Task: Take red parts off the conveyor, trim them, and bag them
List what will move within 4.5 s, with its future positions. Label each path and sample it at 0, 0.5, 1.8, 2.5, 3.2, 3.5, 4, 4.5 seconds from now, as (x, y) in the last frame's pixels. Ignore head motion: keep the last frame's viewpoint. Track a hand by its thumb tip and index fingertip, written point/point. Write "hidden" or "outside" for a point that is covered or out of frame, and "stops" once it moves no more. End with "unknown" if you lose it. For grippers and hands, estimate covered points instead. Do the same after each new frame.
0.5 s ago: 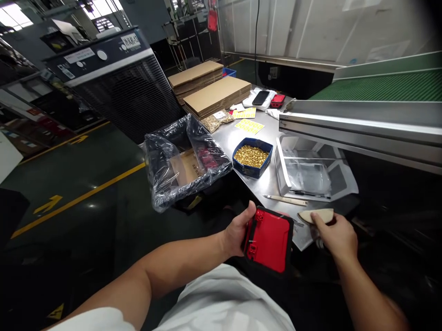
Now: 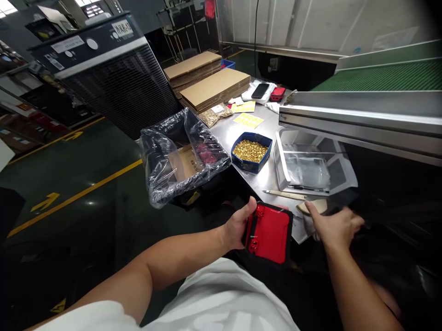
red and black plastic housing: (269, 234) (272, 236) (275, 241) (281, 229) (281, 242) (283, 256) (279, 232) (273, 234)
beige half-round scraper: (313, 207) (336, 248) (344, 223) (317, 204) stops
left hand: (252, 198)/(285, 213) (258, 201)/(284, 211) (259, 200)/(291, 227) (294, 269)/(297, 212) (288, 288)/(302, 218) (290, 306)/(307, 229) (250, 212)/(273, 196) (252, 198)/(263, 204)
right hand: (306, 204)/(347, 210) (303, 253)/(316, 247) (326, 221)/(339, 223) (308, 216)/(301, 210) (289, 254)/(298, 225) (320, 245)/(304, 233) (280, 260)/(317, 225) (286, 265)/(303, 228)

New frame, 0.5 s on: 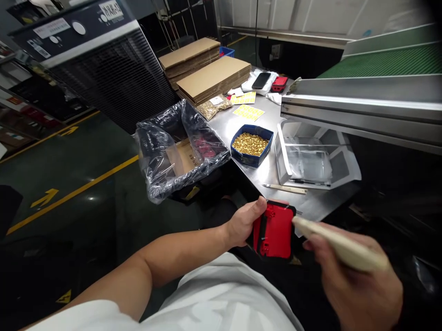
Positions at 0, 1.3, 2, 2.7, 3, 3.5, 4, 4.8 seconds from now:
red and black plastic housing: (274, 231) (277, 236) (284, 224) (284, 238) (286, 253) (282, 227) (276, 229) (278, 225)
beige half-round scraper: (342, 245) (348, 218) (320, 199) stops
left hand: (260, 196)/(286, 205) (260, 194)/(293, 222) (298, 266)/(301, 207) (290, 284)/(307, 213) (292, 302)/(313, 225) (252, 207)/(276, 190) (254, 192)/(265, 198) (251, 206)/(266, 195)
right hand: (306, 249)/(320, 242) (328, 215)/(341, 218) (312, 210)/(304, 204) (292, 250)/(301, 220) (325, 241)/(308, 228) (283, 255)/(322, 220) (288, 260)/(307, 223) (285, 252)/(303, 219)

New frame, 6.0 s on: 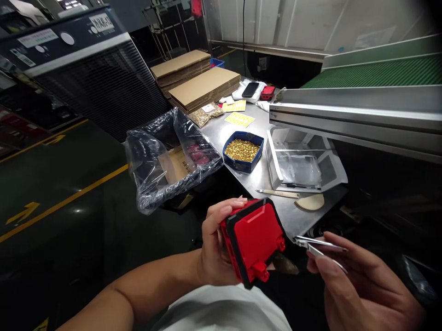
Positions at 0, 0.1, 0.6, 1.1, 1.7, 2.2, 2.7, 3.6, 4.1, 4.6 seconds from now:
red and black plastic housing: (253, 240) (252, 242) (252, 245) (249, 240) (253, 223) (254, 241) (247, 232) (248, 235) (250, 235) (251, 249)
metal nail clipper: (308, 248) (311, 252) (306, 253) (300, 252) (323, 261) hidden hidden (302, 230) (290, 230) (280, 232)
left hand: (276, 272)/(229, 209) (275, 273)/(227, 214) (273, 274)/(227, 220) (275, 274)/(230, 212) (263, 250)/(236, 197) (218, 204)/(251, 201) (217, 195)/(246, 201) (225, 193)/(247, 211) (225, 196)/(248, 211) (226, 200)/(258, 217)

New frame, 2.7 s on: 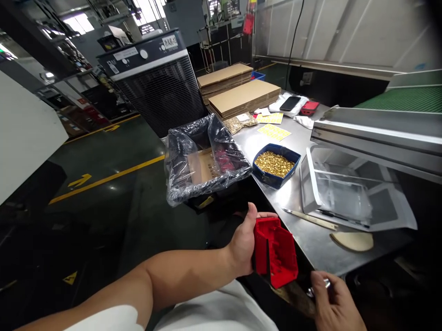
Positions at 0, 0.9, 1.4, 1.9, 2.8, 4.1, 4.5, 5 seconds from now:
red and black plastic housing: (274, 251) (275, 255) (276, 256) (277, 272) (277, 294) (279, 284) (278, 290) (279, 298)
metal nail clipper: hidden (337, 271) (322, 266) (311, 263) (285, 257) stops
left hand: (246, 203)/(276, 218) (254, 204)/(276, 229) (254, 207)/(277, 229) (255, 212)/(288, 239) (271, 223)/(294, 260) (267, 221)/(291, 245) (263, 221)/(296, 254) (266, 225)/(299, 261)

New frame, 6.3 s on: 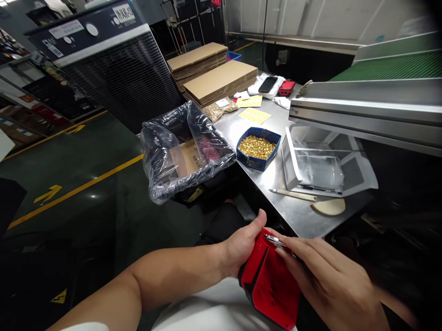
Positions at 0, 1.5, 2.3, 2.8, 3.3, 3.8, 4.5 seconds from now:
red and black plastic housing: (271, 279) (298, 270) (298, 278) (291, 276) (293, 276) (290, 275) (298, 265)
metal nail clipper: (277, 243) (330, 242) (314, 245) (300, 243) (306, 243) (297, 239) (327, 246)
left hand: (255, 212)/(289, 242) (323, 314)/(293, 226) (297, 249)/(301, 263) (300, 242)/(286, 264) (304, 251)/(292, 266) (309, 254)/(283, 260) (291, 254)/(291, 237)
right hand: (289, 258)/(278, 236) (342, 249)/(319, 248) (326, 248)/(307, 249) (310, 246)/(296, 253) (314, 245)/(302, 257) (305, 243)/(296, 254) (336, 243)/(316, 242)

